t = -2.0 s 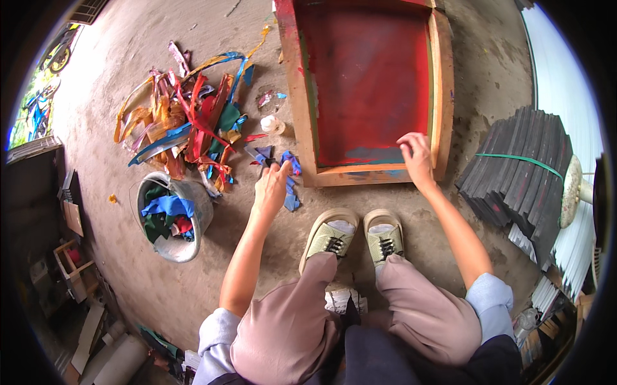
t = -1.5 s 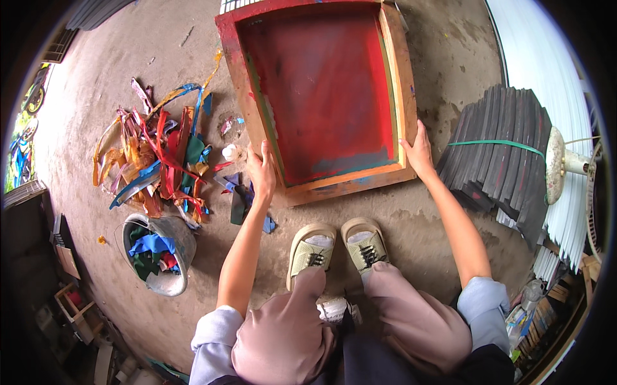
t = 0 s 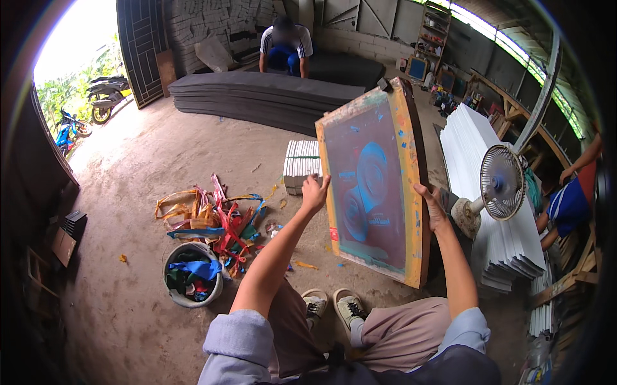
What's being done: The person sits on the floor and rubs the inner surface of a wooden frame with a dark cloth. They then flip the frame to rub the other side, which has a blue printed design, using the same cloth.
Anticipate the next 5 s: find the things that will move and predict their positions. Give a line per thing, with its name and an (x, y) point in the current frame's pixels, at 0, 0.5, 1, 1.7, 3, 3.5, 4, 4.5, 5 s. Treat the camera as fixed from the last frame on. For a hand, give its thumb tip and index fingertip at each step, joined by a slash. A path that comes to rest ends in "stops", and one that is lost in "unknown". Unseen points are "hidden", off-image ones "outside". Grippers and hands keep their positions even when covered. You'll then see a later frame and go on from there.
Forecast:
wooden screen-printing frame: (373, 183) (346, 175) (350, 195) (348, 204) (347, 209) (338, 198) (336, 215) stops
small piece of red tape: (334, 234) (297, 242) hidden hidden hidden (297, 241) (298, 251) stops
small black foam pad: hidden hidden hidden hidden hidden hidden hidden (362, 231) (341, 229)
left hand: (329, 175)/(314, 174) (276, 162)/(286, 168) (283, 159)/(288, 162) (295, 164)/(297, 167) (302, 212)/(293, 204) (295, 212)/(293, 214) (295, 225)/(292, 226) (299, 251)/(290, 249) (290, 259)/(287, 256)
right hand: (416, 186)/(409, 185) (421, 175)/(411, 180) (405, 185)/(405, 180) (403, 173)/(419, 163) (409, 215)/(410, 211) (389, 219)/(384, 225) (379, 226)/(384, 231) (359, 231)/(359, 225) (338, 231)/(336, 221)

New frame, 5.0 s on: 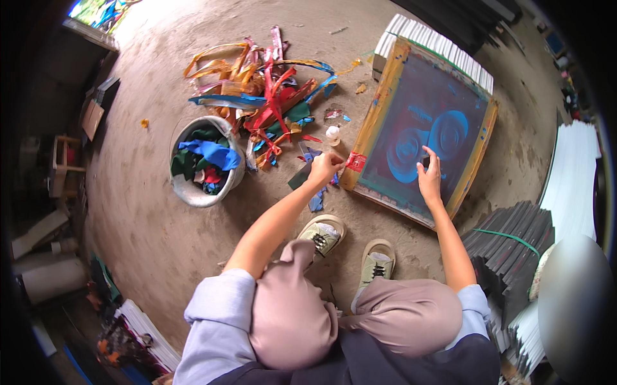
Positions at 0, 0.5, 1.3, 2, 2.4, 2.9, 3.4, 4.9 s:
small piece of red tape: (356, 162) (356, 162) (356, 161) (354, 159) (355, 159) (358, 166) (346, 176) hidden
small black foam pad: (425, 163) (373, 143) (373, 143) (374, 141) (371, 142) stops
left hand: (343, 165)/(341, 159) (338, 167)/(338, 160) (355, 163)/(354, 166) (346, 169)/(342, 165) (358, 160)/(352, 154) (351, 179)/(350, 174) (358, 167)/(343, 156) (324, 160)/(322, 159)
right hand: (421, 162)/(425, 148) (370, 148)/(369, 135) (367, 154)/(370, 139) (365, 148)/(372, 138) (366, 154)/(370, 140) stops

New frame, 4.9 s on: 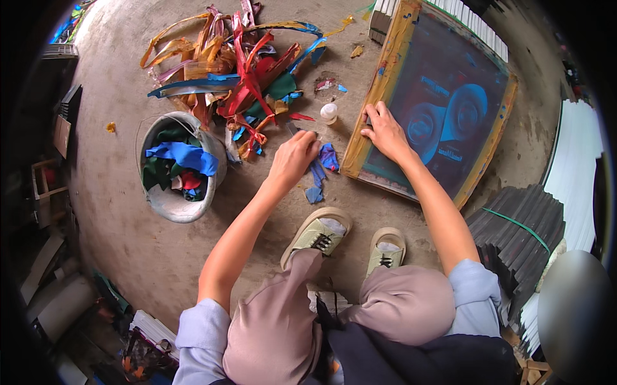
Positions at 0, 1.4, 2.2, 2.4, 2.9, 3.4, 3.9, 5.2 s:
dark green cloth: (285, 169) (285, 169) (285, 169) (285, 169) (285, 169) (285, 169) hidden (301, 156)
small piece of red tape: hidden (302, 136) (313, 137) (309, 136) (330, 135) (323, 133) (325, 142) hidden
left hand: (317, 146)/(314, 143) (297, 137)/(294, 133) (309, 141)/(307, 138) (308, 138)/(305, 139) (326, 142)/(323, 140) (320, 136)/(316, 130) (327, 145)/(315, 138) (308, 159)/(296, 151)
right hand: (363, 132)/(367, 117) (311, 128)/(309, 124) (317, 132)/(316, 126) (313, 137)/(315, 130) (332, 138)/(337, 138) (331, 140)/(337, 126) (334, 136)/(335, 136) (341, 151)/(337, 146)

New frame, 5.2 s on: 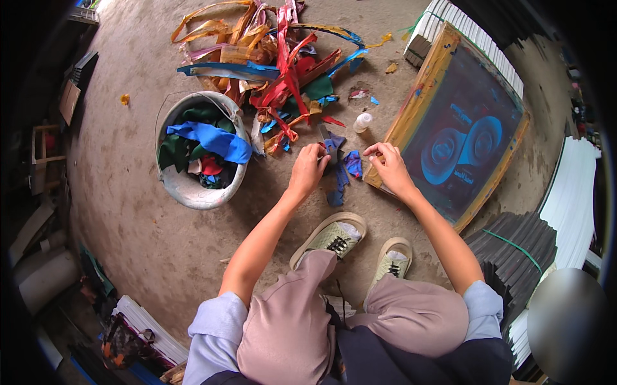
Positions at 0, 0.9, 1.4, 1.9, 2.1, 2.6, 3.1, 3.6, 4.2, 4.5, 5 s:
dark green cloth: (329, 159) (373, 156) (408, 158) (438, 155) (456, 154) (495, 167) (484, 162) (447, 148) (492, 212) (514, 198) (519, 121)
small plastic bottle with white cap: (362, 122) (362, 122) (362, 122) (361, 124) (398, 130) (442, 148) (443, 148) (362, 119) (363, 129) stops
left hand: (335, 163)/(324, 154) (360, 151)/(355, 143) (365, 145)/(354, 125) (368, 133)/(364, 117) (402, 141)/(395, 130) (433, 158)/(428, 139) (429, 154)/(429, 139) (370, 131)/(372, 115) (382, 110)/(375, 91) (414, 121)/(410, 108) (416, 113)/(411, 87)
right hand: (370, 160)/(366, 155) (367, 164)/(377, 139) (396, 160)/(401, 156) (422, 153)/(419, 150) (434, 151)/(428, 143) (454, 151)/(448, 143) (448, 152)/(443, 144) (434, 143)/(429, 136) (480, 173)/(478, 167) (499, 164)/(497, 160) (487, 117)/(490, 116)

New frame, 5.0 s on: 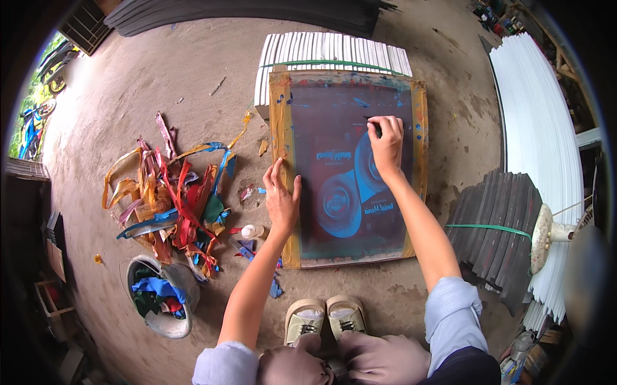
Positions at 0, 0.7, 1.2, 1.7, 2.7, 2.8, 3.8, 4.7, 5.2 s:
dark green cloth: (374, 125) (351, 132) (372, 123) (381, 95) (382, 120) (382, 131) (373, 150) (373, 138) (347, 157)
right hand: (370, 125)/(373, 122) (344, 158)/(336, 139) (352, 146)/(349, 125) (352, 130)/(348, 111) (360, 140)/(361, 122) (358, 147)/(358, 129) (348, 161)/(352, 140) (351, 150)/(357, 130) (344, 167)/(348, 146)

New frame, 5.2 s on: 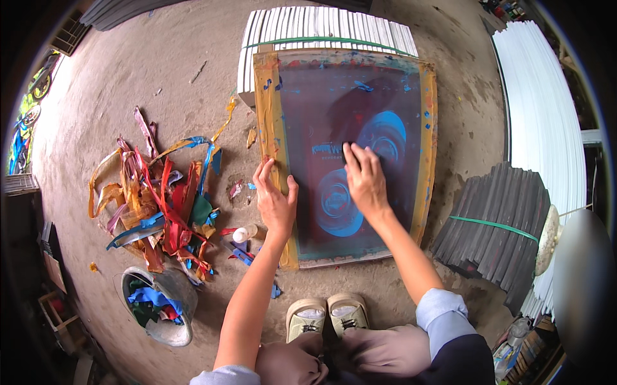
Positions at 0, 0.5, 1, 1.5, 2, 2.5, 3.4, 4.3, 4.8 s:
dark green cloth: (349, 148) (371, 96) (371, 97) (337, 152) (320, 91) (321, 108) (324, 98) (287, 92) (339, 66)
right hand: (346, 160)/(351, 137) (355, 129)/(358, 105) (355, 129)/(358, 104) (321, 170)/(318, 142) (322, 112)/(310, 94) (321, 118)/(313, 113) (313, 101)/(314, 100) (288, 120)/(288, 91) (318, 102)/(316, 76)

